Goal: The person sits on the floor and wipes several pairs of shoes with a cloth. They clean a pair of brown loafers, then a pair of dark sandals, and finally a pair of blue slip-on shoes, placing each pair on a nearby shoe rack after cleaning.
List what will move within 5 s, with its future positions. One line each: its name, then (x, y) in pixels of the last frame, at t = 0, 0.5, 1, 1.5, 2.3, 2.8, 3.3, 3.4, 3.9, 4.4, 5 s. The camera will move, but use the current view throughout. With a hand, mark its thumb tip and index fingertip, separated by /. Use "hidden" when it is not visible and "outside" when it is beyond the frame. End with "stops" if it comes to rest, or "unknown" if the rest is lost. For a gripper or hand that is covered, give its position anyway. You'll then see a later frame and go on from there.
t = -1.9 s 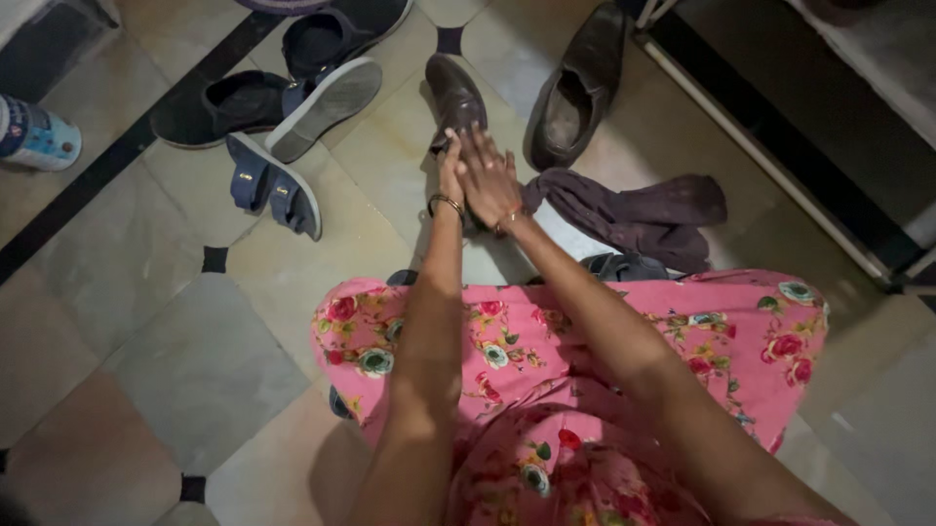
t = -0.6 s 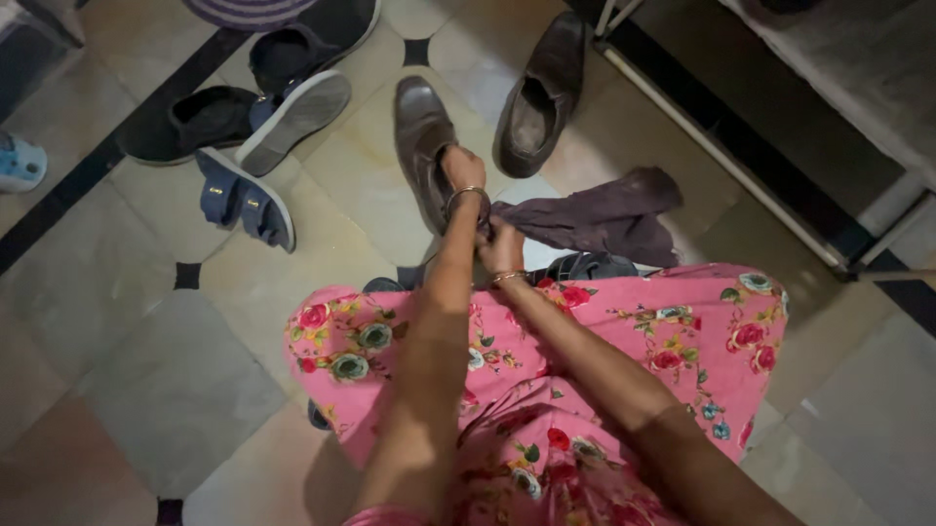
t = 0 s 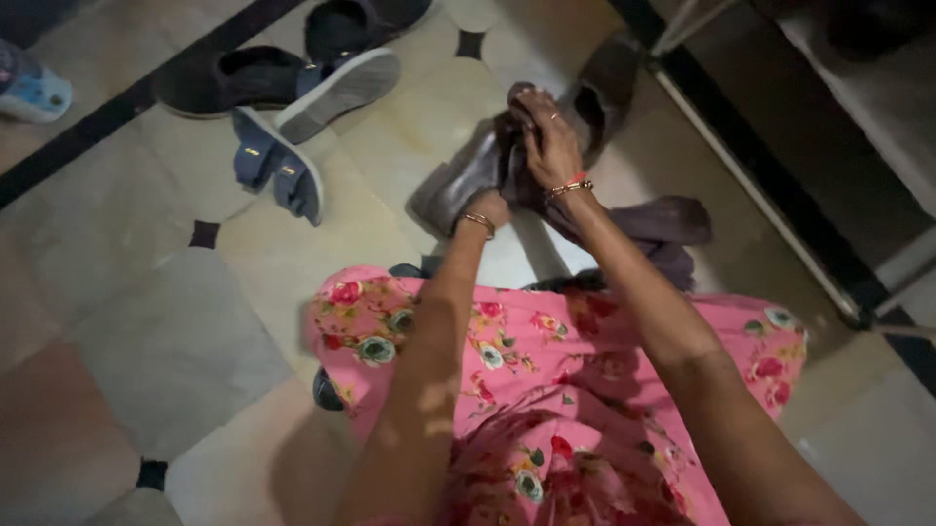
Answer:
brown leather loafer: (474, 172) (497, 168) (487, 160) (481, 153) (470, 149) (481, 139) (474, 150) (475, 151) (480, 146) (479, 148) (493, 139)
dark purple cloth: (622, 226) (615, 231) (628, 230) (625, 227) (597, 214) (596, 211) (625, 215) (628, 217) (618, 230) (606, 242) (610, 255)
left hand: (501, 218)/(497, 213) (511, 194)/(502, 174) (512, 197)/(507, 198) (507, 179)/(497, 166) (510, 171)/(498, 178) (467, 151)/(453, 152) (509, 171)/(500, 175) (513, 165)/(500, 175) (503, 172)/(503, 164) (512, 170)/(501, 159) (524, 148)/(516, 156)
right hand: (529, 125)/(521, 99) (468, 215)/(441, 195) (485, 207)/(456, 199) (489, 166)/(456, 150) (500, 145)/(464, 128) (448, 180)/(436, 169) (489, 131)/(478, 99) (499, 126)/(493, 91) (506, 129)/(512, 99) (518, 176)/(518, 161) (584, 185)/(619, 160)

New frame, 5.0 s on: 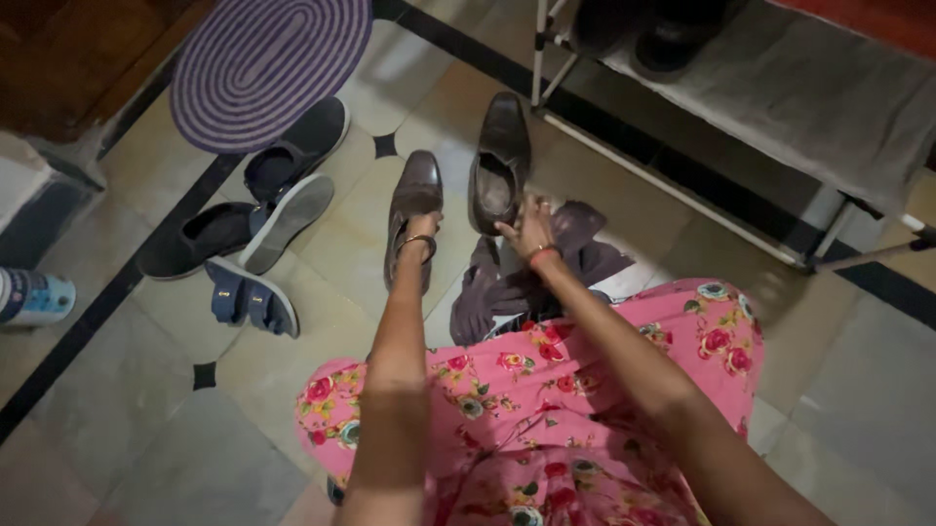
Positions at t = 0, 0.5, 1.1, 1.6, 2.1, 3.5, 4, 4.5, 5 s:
brown leather loafer: (415, 213) (427, 221) (439, 174) outside outside hidden hidden hidden hidden
brown leather loafer: (500, 164) (507, 176) (499, 169) outside outside hidden hidden hidden hidden
black strappy sandal: (512, 316) (512, 316) (512, 316) (512, 316) (512, 316) (512, 316) (512, 316) (512, 316) (543, 308)
left hand: (443, 213)/(441, 221) (425, 280)/(424, 273) (433, 243)/(431, 234) (524, 118)/(535, 84) outside unknown
right hand: (500, 227)/(521, 199) (492, 236)/(511, 207) (487, 246)/(515, 219) (631, 169)/(695, 134) outside unknown

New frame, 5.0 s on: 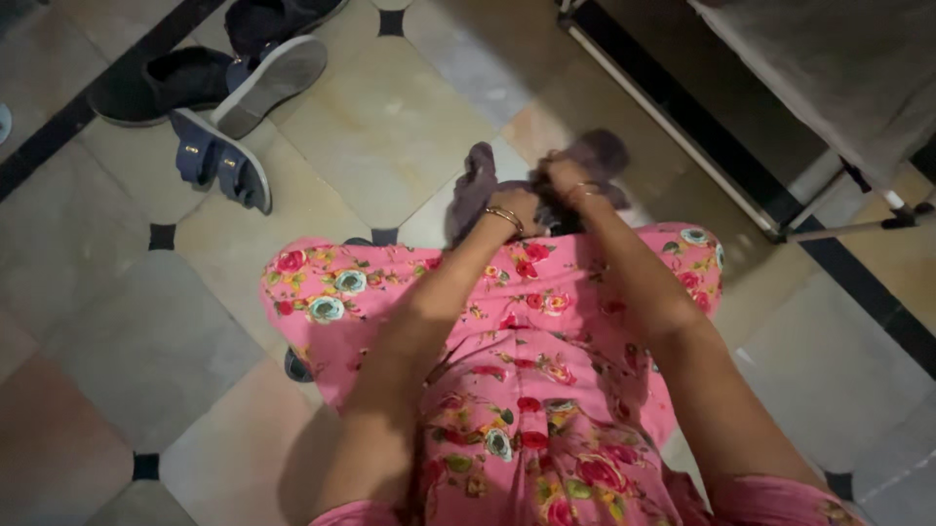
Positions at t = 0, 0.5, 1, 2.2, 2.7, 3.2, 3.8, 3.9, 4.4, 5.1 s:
dark purple cloth: (541, 183) (584, 150) (589, 143) (575, 167) (584, 170) (580, 165) (575, 168) (578, 167) (573, 170) (584, 179)
black strappy sandal: (544, 221) (511, 158) (460, 123) (460, 156) (467, 139) (469, 135) (466, 138) (463, 135) (467, 136) (472, 138)
left hand: (543, 234)/(527, 214) (507, 122)/(508, 115) (489, 173)/(496, 166) (498, 172)/(481, 156) (494, 166)/(488, 165) (490, 166)/(482, 140) (490, 165)/(485, 149) (488, 164)/(474, 133) (495, 157)/(489, 143) (492, 162)/(488, 148)
right hand: (539, 185)/(538, 173) (612, 156)/(623, 148) (547, 147)/(555, 114) (482, 116)/(484, 95) (481, 144)/(481, 138) (484, 134)/(471, 121) (470, 131)/(462, 117) (473, 139)/(466, 123) (469, 141)/(464, 131) (483, 153)/(480, 140)

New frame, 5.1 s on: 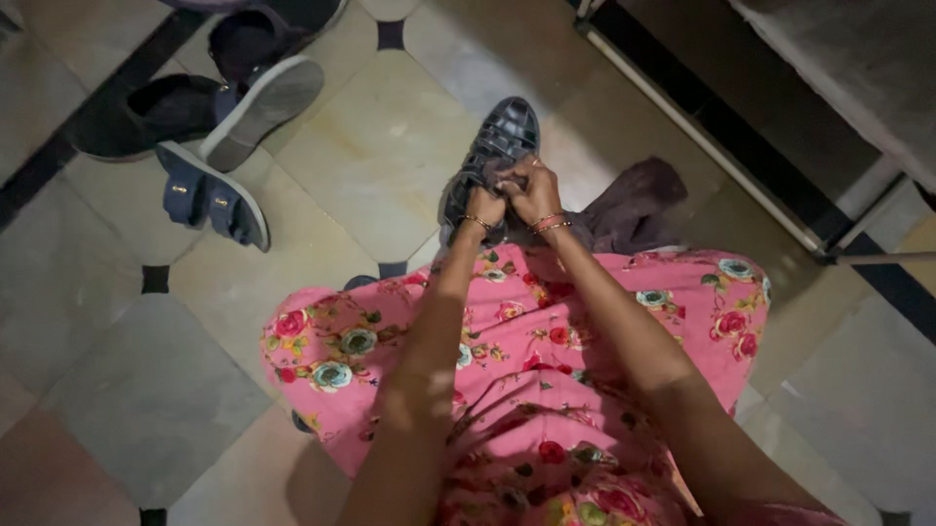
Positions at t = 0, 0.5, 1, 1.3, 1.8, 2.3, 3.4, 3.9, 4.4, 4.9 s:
dark purple cloth: (614, 215) (609, 213) (603, 199) (591, 202) (598, 214) (595, 208) (592, 219) (589, 230) (580, 222) (579, 217)
left hand: (509, 184)/(504, 167) (506, 187)/(502, 165) (510, 192)/(501, 200) (508, 192)/(500, 180) (510, 191)/(504, 177) (508, 191)/(499, 179) (506, 187)/(498, 170) (504, 183)/(498, 179) (519, 193)/(523, 163) (542, 202)/(537, 170)
right hand: (504, 185)/(501, 172) (505, 165)/(499, 154) (505, 120)/(497, 115) (519, 90)/(517, 80) (521, 161)/(502, 138) (519, 117)/(509, 93) (528, 125)/(530, 92) (516, 186)/(546, 156) (565, 164)/(576, 164) (561, 121)/(546, 98)

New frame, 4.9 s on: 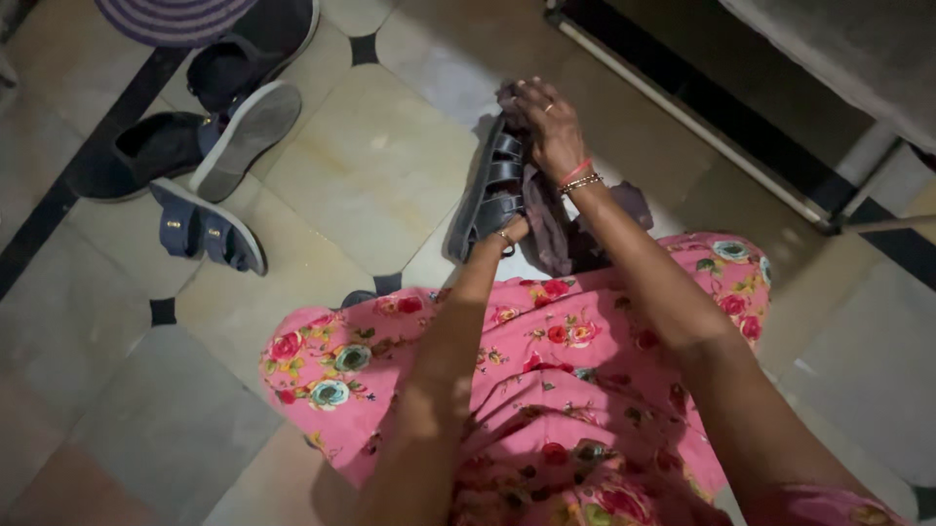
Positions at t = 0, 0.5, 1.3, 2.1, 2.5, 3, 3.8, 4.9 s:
dark purple cloth: (563, 216) (586, 210) (568, 207) (584, 230) (584, 218) (591, 232) (600, 227) (605, 227)
left hand: (533, 202)/(525, 170) (521, 193)/(511, 172) (498, 197)/(481, 200) (526, 194)/(526, 181) (520, 200)/(506, 186) (537, 180)/(528, 162) (541, 174)/(543, 158) (550, 174)/(561, 164)
right hand: (534, 122)/(515, 100) (506, 203)/(474, 189) (503, 244)/(493, 239) (562, 201)/(528, 184) (499, 236)/(477, 224) (547, 192)/(524, 164) (540, 173)/(526, 154) (536, 153)/(529, 136)

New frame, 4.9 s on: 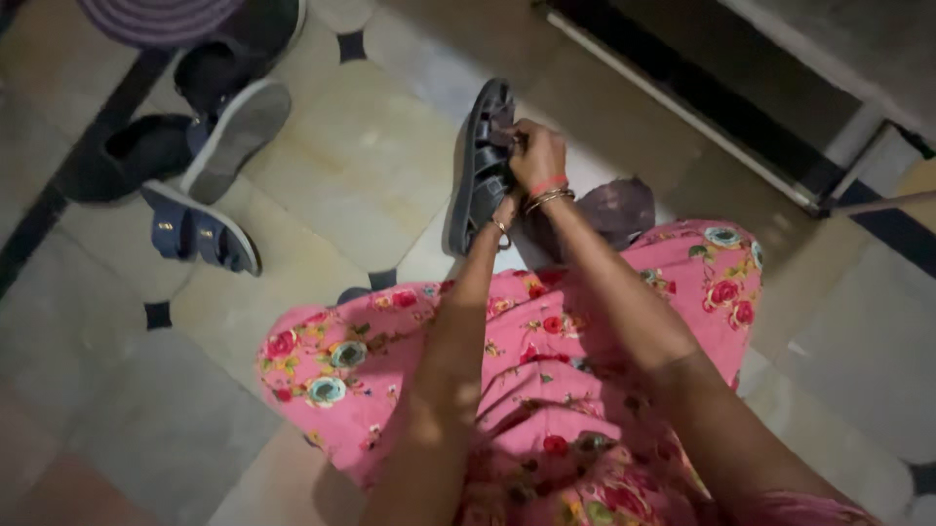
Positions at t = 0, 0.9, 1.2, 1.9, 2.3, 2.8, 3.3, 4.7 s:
dark purple cloth: (592, 216) (590, 214) (585, 211) (575, 211) (561, 191) (546, 185) (560, 203) (567, 208)
black strappy sandal: (483, 165) (480, 169) (480, 166) (445, 155) (444, 157) (442, 164) (456, 162) (454, 162)
left hand: (537, 166)/(548, 157) (536, 169)/(540, 151) (527, 173)/(541, 176) (462, 162)/(468, 156) (440, 159)/(451, 151) (432, 160)/(441, 141) (450, 158)/(464, 147) (470, 173)/(469, 170)
right hand: (522, 144)/(515, 128) (514, 148)/(510, 125) (538, 112)/(540, 102) (479, 165)/(477, 145) (450, 115)/(441, 84) (466, 138)/(438, 115) (492, 165)/(464, 151) (463, 156)/(460, 136)

